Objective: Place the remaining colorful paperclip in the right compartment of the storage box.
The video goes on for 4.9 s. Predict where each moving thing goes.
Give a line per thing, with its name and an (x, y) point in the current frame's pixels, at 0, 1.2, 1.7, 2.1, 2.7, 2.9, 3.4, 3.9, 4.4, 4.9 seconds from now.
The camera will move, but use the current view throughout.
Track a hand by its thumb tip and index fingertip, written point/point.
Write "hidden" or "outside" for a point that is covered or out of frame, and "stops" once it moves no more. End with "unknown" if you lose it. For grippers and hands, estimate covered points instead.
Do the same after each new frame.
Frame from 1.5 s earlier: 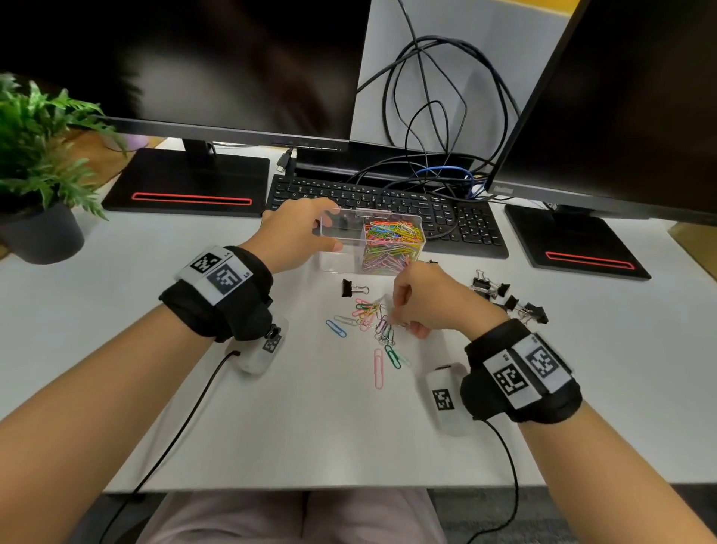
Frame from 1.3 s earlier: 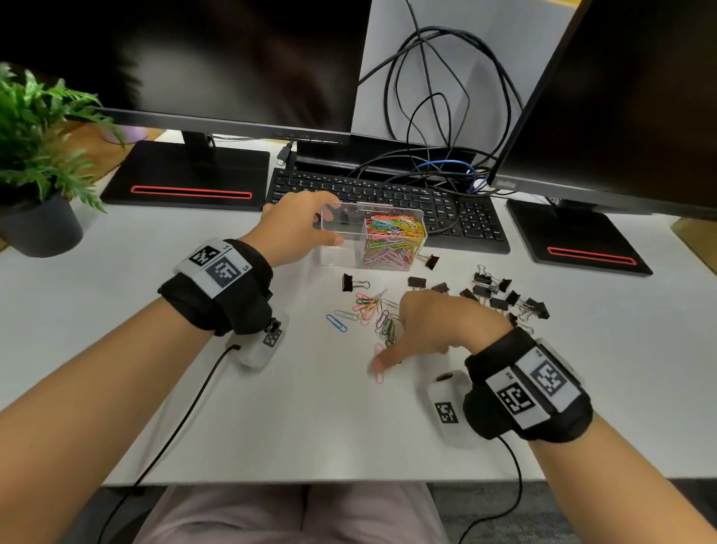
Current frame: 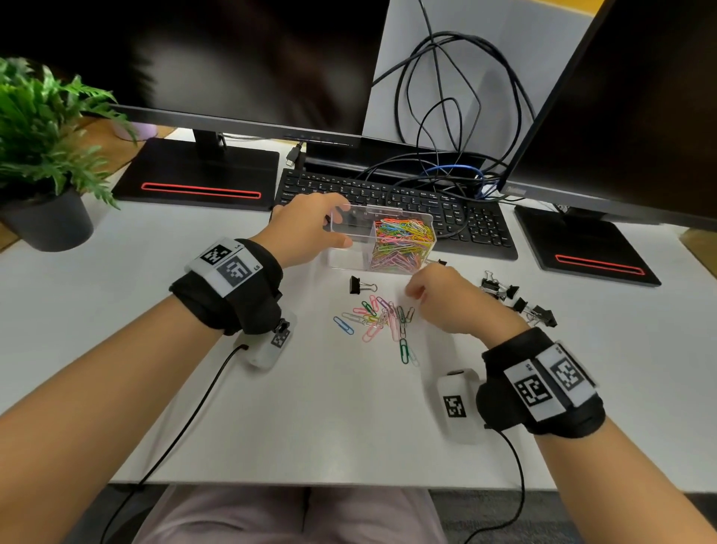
large pink paperclip: (393, 324) hidden (423, 262) (416, 212) (397, 219) (398, 220) hidden hidden hidden hidden
right hand: (436, 302)/(428, 312) (403, 294)/(395, 292) (418, 257)/(419, 249) (414, 210)/(413, 204) (406, 215)/(404, 207) (408, 215)/(408, 205) (422, 230)/(422, 226) (425, 264)/(421, 264) (424, 305)/(418, 300) (412, 337)/(420, 317)

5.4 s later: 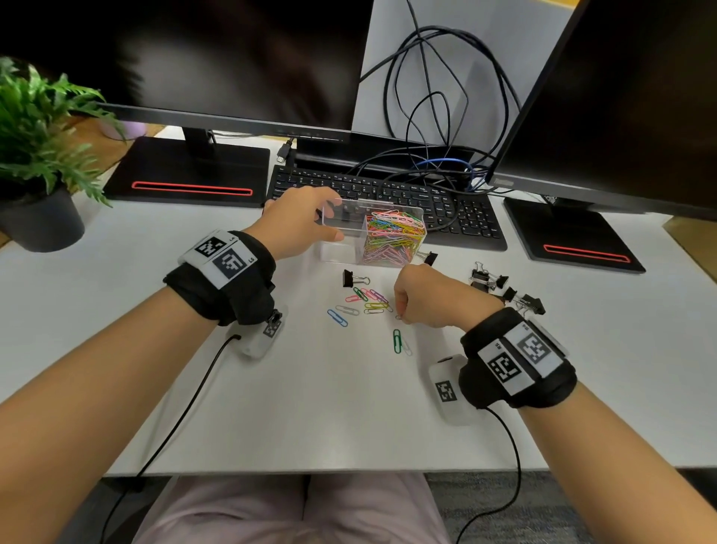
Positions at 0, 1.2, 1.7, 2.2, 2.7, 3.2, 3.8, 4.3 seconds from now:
green paperclip: (397, 341) (397, 341) (397, 341) (397, 341) (397, 341) (397, 341) (397, 341) (394, 326)
silver paperclip: (399, 316) (405, 314) (405, 314) (405, 314) (401, 312) (408, 233) hidden hidden
right hand: (409, 309)/(405, 311) (415, 196)/(411, 197) (422, 197)/(415, 194) (410, 317)/(404, 307) (411, 312)/(407, 312) (416, 236)/(412, 237) (410, 231)/(417, 233) (406, 339)/(411, 327)

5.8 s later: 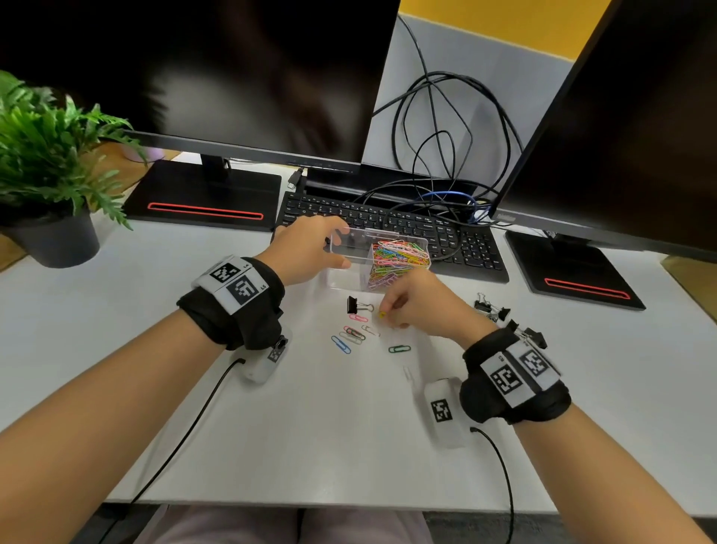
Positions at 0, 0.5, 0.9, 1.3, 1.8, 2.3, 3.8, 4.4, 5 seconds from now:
blue paperclip: (341, 344) (341, 344) (341, 344) (341, 344) (341, 344) (341, 338) (413, 234) hidden hidden
bunch of colorful paperclips: (383, 314) (409, 232) (400, 251) hidden hidden hidden hidden hidden hidden
small pink paperclip: (358, 317) (358, 317) (358, 317) (358, 317) (358, 317) (359, 318) (358, 338) stops
right hand: (390, 318)/(385, 318) (410, 235)/(409, 231) (419, 227)/(414, 221) (405, 372)/(386, 341) (380, 338)/(379, 329) (338, 341)/(354, 316) (414, 239)/(417, 240) (417, 235)/(414, 234) (431, 259)/(426, 263)

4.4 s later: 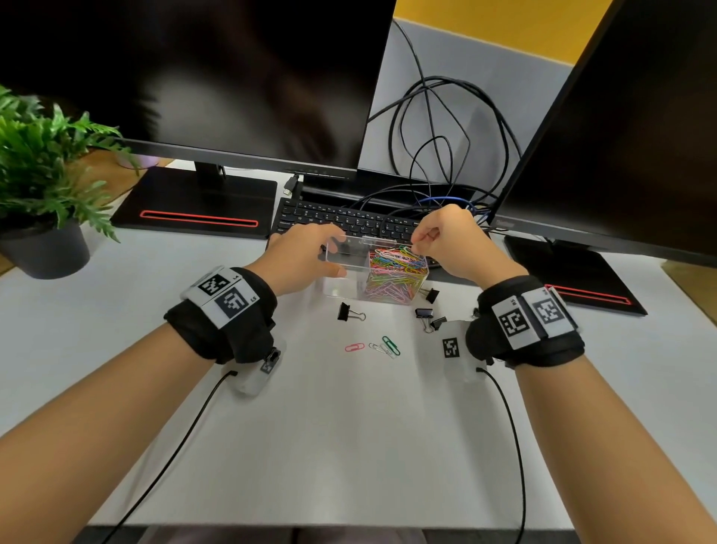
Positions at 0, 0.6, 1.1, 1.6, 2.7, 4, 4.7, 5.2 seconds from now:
green paperclip: (391, 345) (391, 345) (386, 346) (379, 345) (401, 247) hidden hidden hidden
small pink paperclip: (354, 347) (354, 347) (354, 347) (354, 347) (354, 347) (351, 343) (345, 329) (347, 332)
right hand: (414, 241)/(411, 241) (429, 266)/(423, 271) (386, 350)/(392, 336) (392, 337)/(387, 339) (409, 240)/(400, 244) (352, 343)/(351, 342) (382, 334)/(359, 329) (357, 330)/(337, 328)

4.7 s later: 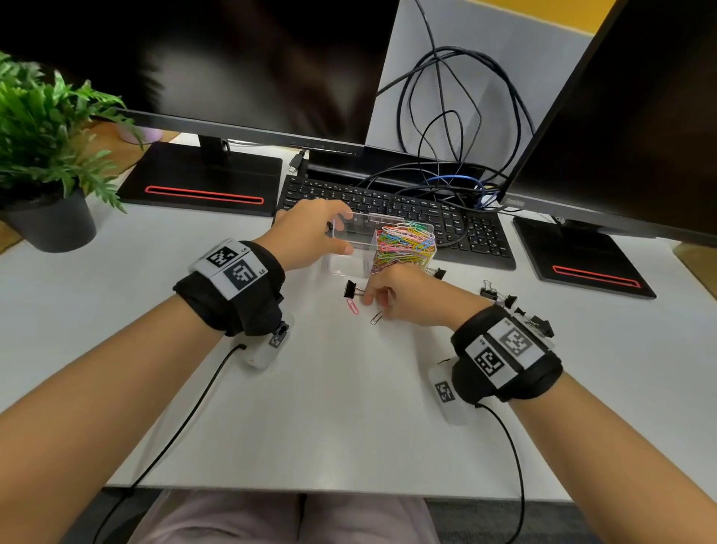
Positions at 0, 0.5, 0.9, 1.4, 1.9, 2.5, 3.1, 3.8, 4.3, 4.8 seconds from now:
small pink paperclip: (352, 306) (354, 309) (360, 310) (386, 260) (413, 210) (408, 226) hidden hidden hidden hidden
right hand: (389, 311)/(366, 306) (363, 308)/(344, 305) (366, 311)/(364, 315) (368, 305)/(360, 310) (422, 204)/(414, 207) (424, 217)/(412, 222) (476, 231)/(469, 226) (478, 278)/(480, 271) (417, 319)/(409, 312) (401, 319)/(396, 318)

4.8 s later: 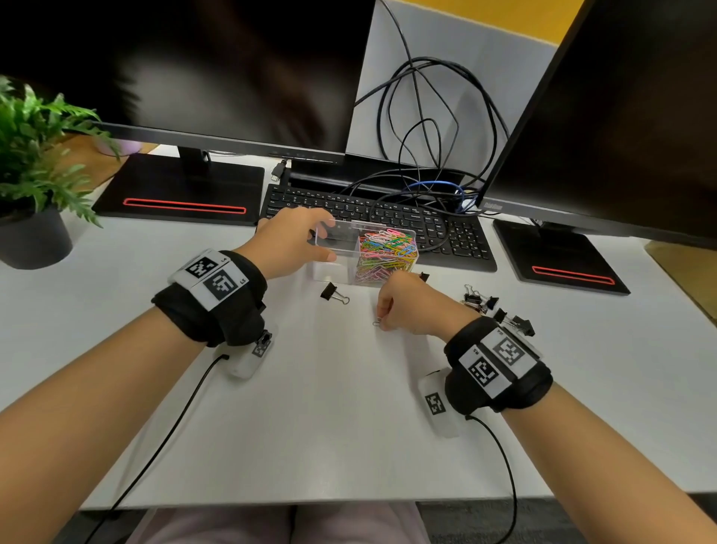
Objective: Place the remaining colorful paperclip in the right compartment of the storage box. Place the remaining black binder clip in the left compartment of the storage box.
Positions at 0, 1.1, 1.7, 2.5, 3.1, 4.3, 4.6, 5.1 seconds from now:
pale silver paperclip: (379, 323) hidden (385, 337) (388, 346) (396, 340) (412, 224) (406, 225) hidden
right hand: (386, 325)/(381, 324) (396, 225)/(394, 225) (391, 225)/(392, 227) (379, 349)/(395, 323) (407, 321)/(400, 316) (423, 224)/(407, 225) (418, 222)/(405, 229) (411, 222)/(402, 223)

